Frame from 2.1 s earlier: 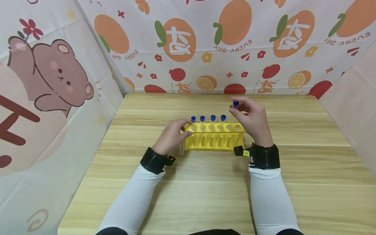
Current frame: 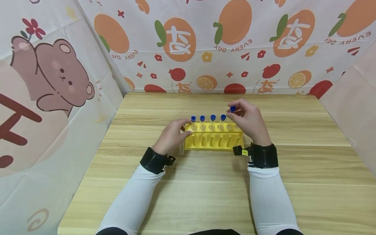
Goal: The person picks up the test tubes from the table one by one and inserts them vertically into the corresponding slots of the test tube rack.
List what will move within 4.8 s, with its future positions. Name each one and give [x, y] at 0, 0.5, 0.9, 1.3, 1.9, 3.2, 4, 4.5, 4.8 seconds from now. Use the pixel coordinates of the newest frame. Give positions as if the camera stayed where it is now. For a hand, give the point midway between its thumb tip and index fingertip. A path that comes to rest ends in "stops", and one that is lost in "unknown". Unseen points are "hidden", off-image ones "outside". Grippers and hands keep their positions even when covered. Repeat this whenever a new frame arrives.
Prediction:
right hand: [218, 109] [217, 111] [217, 113] [217, 115] [217, 117] [217, 119] stops

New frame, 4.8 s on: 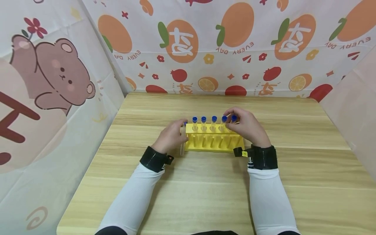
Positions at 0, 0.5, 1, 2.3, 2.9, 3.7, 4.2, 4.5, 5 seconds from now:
clear test tube with blue cap: [183, 144] [183, 144] [183, 144] [184, 138] [184, 137] [184, 137] [184, 137] [184, 137] [182, 132]
left hand: [178, 130] [177, 132] [178, 135] [176, 136] [178, 137] [175, 139] [174, 139] [174, 139] [172, 133]

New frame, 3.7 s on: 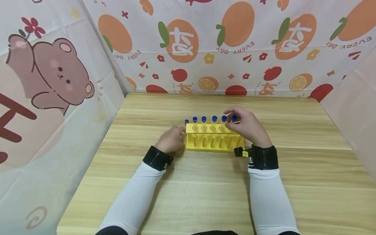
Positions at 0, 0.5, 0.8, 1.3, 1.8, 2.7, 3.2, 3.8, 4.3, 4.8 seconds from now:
clear test tube with blue cap: [184, 137] [184, 136] [184, 137] [182, 132] [179, 110] [191, 99] [204, 107] [216, 116] [218, 119] [227, 115]
left hand: [175, 139] [174, 139] [174, 139] [172, 133] [172, 122] [176, 119] [183, 126] [192, 133] stops
right hand: [215, 119] [215, 119] [215, 119] [216, 119] [215, 119] [216, 111] [218, 105] [213, 107] [214, 108] [229, 99]

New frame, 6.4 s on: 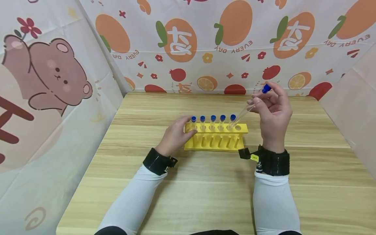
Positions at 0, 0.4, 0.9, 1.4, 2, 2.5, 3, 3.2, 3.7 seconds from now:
clear test tube with blue cap: [248, 107] [251, 107] [246, 111] [244, 114] [240, 121] [239, 126] [239, 130] stops
right hand: [253, 90] [254, 90] [240, 96] [236, 98] [231, 105] [229, 113] [230, 118] stops

